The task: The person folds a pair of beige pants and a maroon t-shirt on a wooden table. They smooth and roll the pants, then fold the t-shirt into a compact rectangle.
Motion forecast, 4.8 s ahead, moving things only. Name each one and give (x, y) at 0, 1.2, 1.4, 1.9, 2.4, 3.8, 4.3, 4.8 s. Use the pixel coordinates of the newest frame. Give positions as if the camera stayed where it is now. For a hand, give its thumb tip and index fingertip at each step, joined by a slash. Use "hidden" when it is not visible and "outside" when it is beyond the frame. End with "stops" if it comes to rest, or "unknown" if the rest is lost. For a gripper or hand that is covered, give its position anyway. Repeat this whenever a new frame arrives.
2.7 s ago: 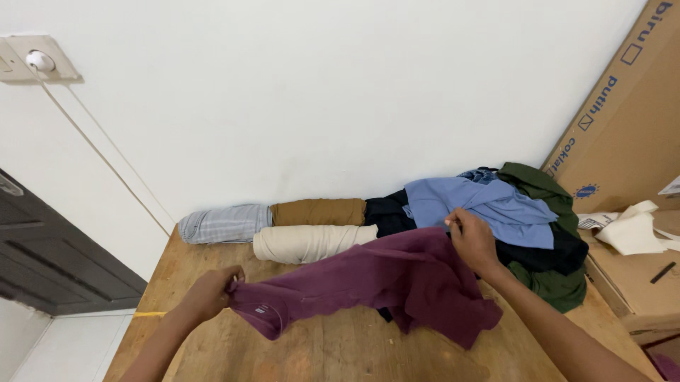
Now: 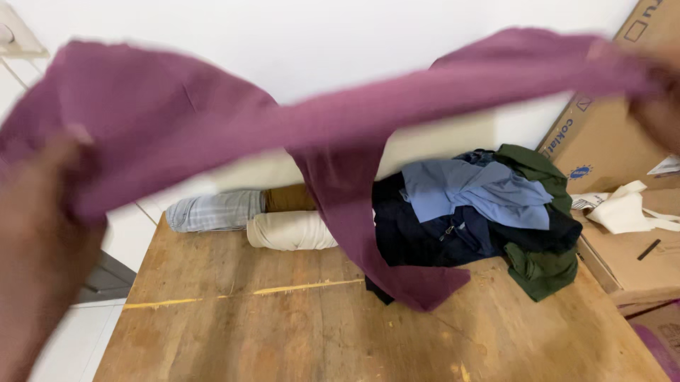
maroon long-sleeved shirt: (329, 122) (364, 285) (362, 296) (365, 292) (349, 282) (365, 296) (368, 322) (373, 333)
left hand: (106, 260)/(113, 218) (257, 360)/(254, 341) (267, 371)/(258, 334) outside (280, 257)/(267, 233) (264, 225)/(292, 226) (285, 324)/(286, 304) (218, 371)/(214, 358)
right hand: (599, 166)/(585, 142) (330, 341)/(327, 316) (287, 355)/(285, 322) (293, 324)/(297, 286) (310, 252)/(307, 216) (326, 321)/(332, 312) (391, 309)/(398, 295) (451, 358)/(465, 345)

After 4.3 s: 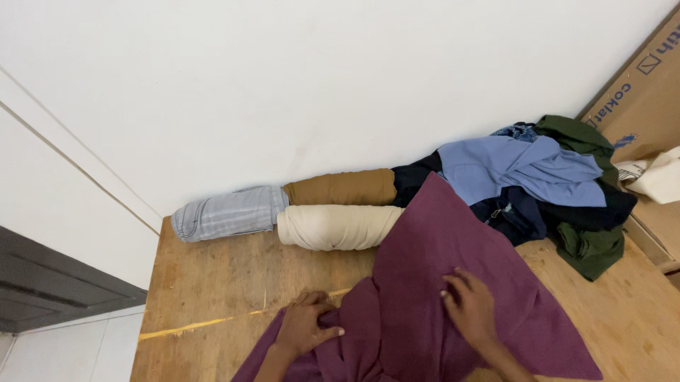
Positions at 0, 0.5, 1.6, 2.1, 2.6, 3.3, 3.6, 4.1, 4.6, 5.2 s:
maroon long-sleeved shirt: (425, 313) (423, 321) (415, 335) (404, 332) (403, 355) (404, 347) (406, 339) (393, 319) (392, 327) (399, 328)
left hand: (337, 325)/(333, 302) (262, 380)/(253, 366) (276, 308)/(255, 296) outside (257, 370)/(256, 369) (263, 295)/(267, 294) (255, 278)/(275, 281) (237, 255)/(249, 236) (257, 301)/(239, 290) (224, 381)/(220, 367)
right hand: (443, 296)/(448, 280) (505, 338)/(515, 323) (486, 334)/(493, 308) (465, 316)/(478, 319) (414, 292)/(412, 286) (433, 244)/(434, 227) (448, 229)/(464, 207) (524, 196)/(528, 194) (477, 264)/(498, 242) (485, 333)/(502, 300)

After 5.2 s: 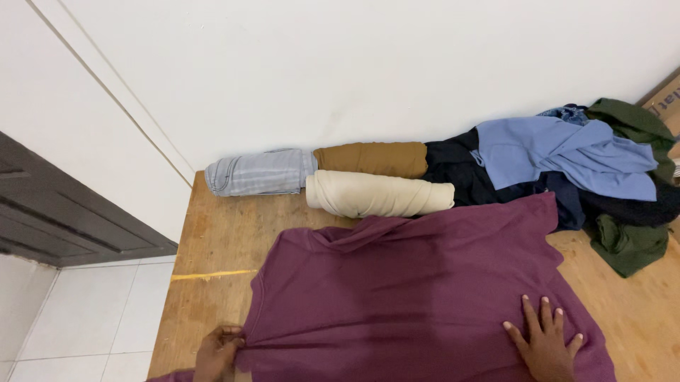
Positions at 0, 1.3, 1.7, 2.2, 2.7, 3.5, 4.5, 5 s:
maroon long-sleeved shirt: (414, 308) (406, 279) (408, 278) (400, 277) (408, 287) (406, 304) (401, 306) (400, 305)
left hand: (243, 334)/(239, 321) (281, 203)/(279, 192) (275, 208)/(274, 193) (265, 206)/(263, 192) (260, 241)/(259, 227) (270, 279)/(266, 266) (257, 321)/(235, 293) (283, 278)/(286, 263)
right hand: (503, 324)/(526, 294) (432, 169)/(434, 161) (452, 148)/(456, 139) (509, 96)/(521, 82) (531, 211)/(545, 201) (520, 288)/(526, 280) (497, 307)/(500, 257) (500, 242)/(492, 213)

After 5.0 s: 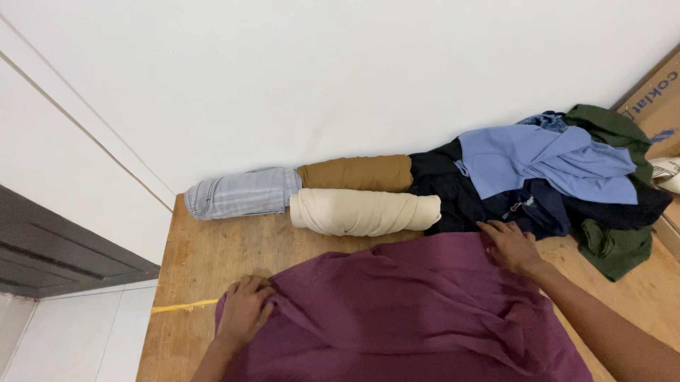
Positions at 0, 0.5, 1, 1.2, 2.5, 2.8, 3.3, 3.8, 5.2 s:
maroon long-sleeved shirt: (393, 324) (388, 315) (390, 334) (394, 344) (392, 334) (394, 343) (398, 364) (405, 379) (399, 356)
left hand: (270, 303)/(273, 287) (247, 242)/(248, 241) (226, 283)/(235, 276) (219, 295)/(230, 287) (240, 273)/(236, 278) (240, 299)/(240, 293) (343, 340)/(339, 311) outside/(361, 338) (278, 293)/(276, 289)
right hand: (490, 252)/(480, 223) (493, 250)/(491, 233) (542, 277)/(541, 263) (562, 289)/(564, 280) (511, 222)/(505, 215) outside/(502, 364) (448, 306)/(427, 291) (452, 350)/(456, 335) (527, 278)/(537, 279)

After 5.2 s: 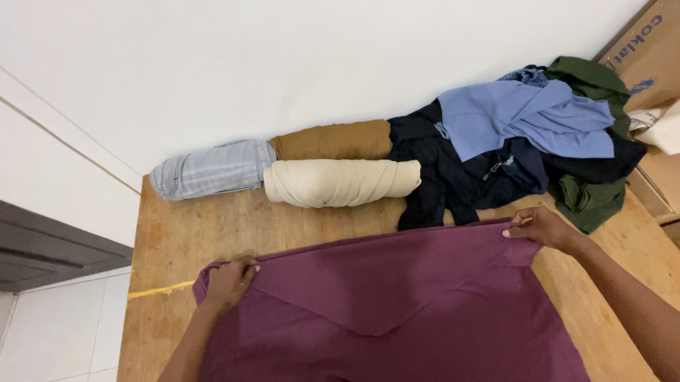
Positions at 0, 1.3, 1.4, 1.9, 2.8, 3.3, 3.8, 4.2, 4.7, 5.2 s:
maroon long-sleeved shirt: (382, 318) (370, 303) (369, 298) (370, 305) (372, 301) (356, 280) (355, 259) stops
left hand: (257, 268)/(255, 264) (199, 250)/(201, 244) (196, 243)/(199, 237) (223, 314)/(205, 289) outside (77, 317)/(94, 317) (152, 211)/(162, 206) (259, 219)/(266, 208) (247, 350)/(239, 331) (220, 327)/(229, 318)
right hand: (506, 234)/(515, 234) (482, 204)/(489, 197) (480, 201)/(487, 194) (463, 259)/(472, 226) (544, 311)/(546, 313) (552, 234)/(544, 233) (530, 208)/(526, 209) (343, 245)/(355, 199) (384, 248)/(384, 225) (450, 247)/(452, 220)

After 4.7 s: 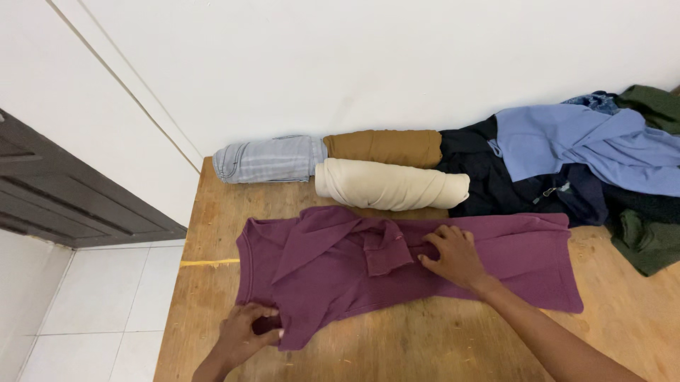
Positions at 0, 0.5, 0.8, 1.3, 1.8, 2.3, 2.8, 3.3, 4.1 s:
maroon long-sleeved shirt: (398, 265) (394, 265) (394, 268) (396, 295) (384, 316) (384, 305) (386, 312) (379, 315) (384, 309)
left hand: (278, 334)/(272, 315) (256, 309)/(264, 301) (249, 301)/(255, 295) (231, 324)/(237, 319) (219, 347)/(223, 344) (217, 336)/(221, 328) (242, 332)/(234, 335) (239, 339)/(228, 339) (239, 343)/(235, 324)
right hand: (423, 258)/(425, 235) (491, 267)/(496, 240) (539, 297)/(547, 289) (575, 365)/(572, 361) (564, 375)/(554, 366) (555, 324)/(556, 308) (376, 283)/(390, 270) (417, 116)/(427, 105) (546, 317)/(529, 303)

